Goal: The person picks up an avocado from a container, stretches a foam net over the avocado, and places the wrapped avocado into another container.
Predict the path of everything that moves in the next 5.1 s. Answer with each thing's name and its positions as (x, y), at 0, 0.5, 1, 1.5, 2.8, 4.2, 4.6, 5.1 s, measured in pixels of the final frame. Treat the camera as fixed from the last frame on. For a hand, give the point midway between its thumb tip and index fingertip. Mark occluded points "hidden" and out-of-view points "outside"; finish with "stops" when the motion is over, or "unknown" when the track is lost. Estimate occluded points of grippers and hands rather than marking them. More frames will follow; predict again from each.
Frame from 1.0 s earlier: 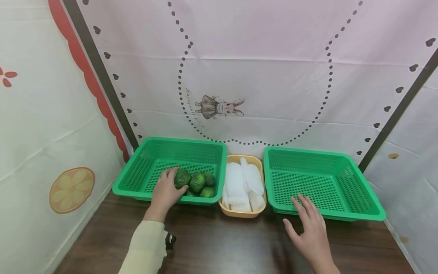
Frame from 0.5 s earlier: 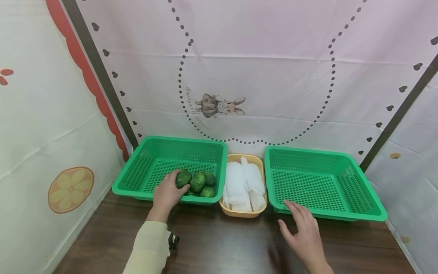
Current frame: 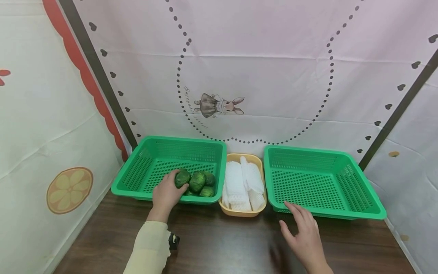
green avocado: (182, 179) (182, 178) (185, 172) (201, 181) (221, 199) (234, 219) (235, 224) (234, 229)
left hand: (176, 177) (175, 176) (179, 169) (193, 179) (212, 200) (224, 219) (225, 223) (224, 227)

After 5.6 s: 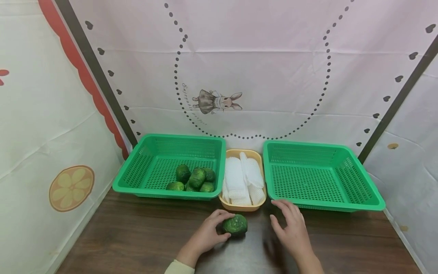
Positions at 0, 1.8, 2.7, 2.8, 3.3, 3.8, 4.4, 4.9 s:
white foam net sleeve: (234, 175) (234, 175) (234, 175) (234, 175) (234, 175) (232, 173) (235, 171) (245, 162)
left hand: (225, 223) (225, 223) (218, 216) stops
right hand: (262, 207) (260, 207) (229, 180) (227, 181) (223, 180) (224, 180) (230, 170) (245, 158)

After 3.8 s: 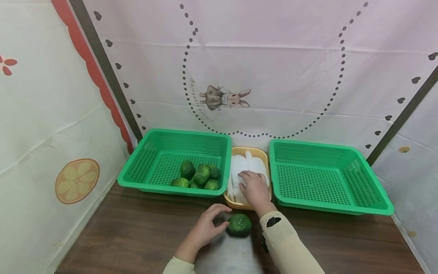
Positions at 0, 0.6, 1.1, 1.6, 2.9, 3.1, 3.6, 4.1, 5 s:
white foam net sleeve: (238, 172) (241, 170) (252, 162) (237, 175) (231, 216) (230, 218) (229, 216) (219, 211) (217, 210)
left hand: (222, 215) (221, 214) (222, 213) (218, 200) (225, 214) (226, 217) (215, 218) (205, 213) (207, 210)
right hand: (230, 179) (236, 168) (252, 157) (249, 170) (225, 206) (222, 210) (231, 211) (234, 211) (234, 217)

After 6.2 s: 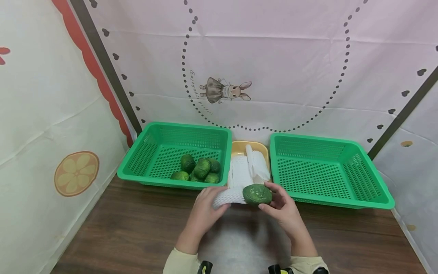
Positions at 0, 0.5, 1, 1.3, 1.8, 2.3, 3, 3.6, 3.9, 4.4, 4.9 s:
green avocado: (257, 194) (255, 205) (252, 204) (250, 205) (246, 205) (250, 203) (241, 207) (236, 209) (235, 211) (231, 204) (229, 208)
white foam net sleeve: (228, 197) (230, 204) (228, 205) (228, 207) (228, 208) (235, 204) (229, 208) (230, 209) (231, 211) (234, 203) (229, 209)
left hand: (220, 196) (227, 202) (231, 204) (233, 205) (236, 206) (225, 204) (229, 207) (234, 209) (236, 210) (234, 199) (219, 187)
right hand: (253, 194) (247, 200) (246, 199) (244, 201) (238, 202) (247, 198) (242, 204) (239, 208) (238, 209) (245, 198) (229, 203)

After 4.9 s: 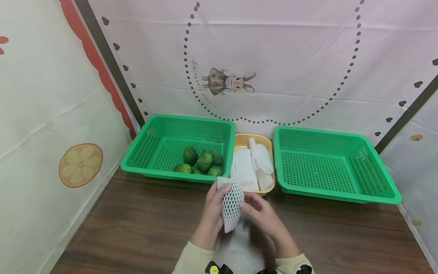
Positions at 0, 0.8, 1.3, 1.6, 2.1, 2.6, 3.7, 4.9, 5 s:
green avocado: (231, 202) (246, 194) (272, 166) (286, 154) (297, 155) (291, 164) (290, 169) stops
white foam net sleeve: (231, 203) (246, 194) (272, 166) (286, 154) (297, 155) (291, 163) (289, 167) (293, 169) (293, 169)
left hand: (221, 180) (222, 177) (206, 174) (195, 172) (196, 173) (196, 173) (196, 173) (193, 149) (197, 151)
right hand: (231, 197) (243, 186) (268, 163) (282, 151) (295, 151) (286, 160) (284, 168) (298, 178) (298, 179)

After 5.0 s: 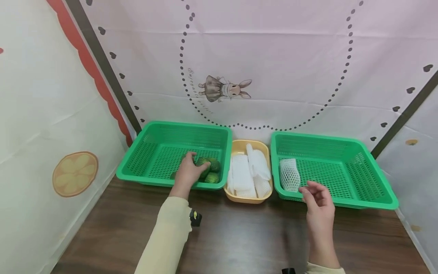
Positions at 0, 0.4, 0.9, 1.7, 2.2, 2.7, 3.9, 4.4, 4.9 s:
green avocado: (203, 167) (203, 164) (204, 161) (204, 160) (209, 161) (216, 162) (233, 183) (238, 194) (242, 202)
left hand: (194, 157) (197, 161) (197, 160) (198, 155) (202, 158) (208, 163) (224, 183) (229, 194) (232, 202)
right hand: (295, 185) (280, 187) (274, 187) (276, 190) (278, 190) (277, 190) (274, 192) (270, 193) (270, 193)

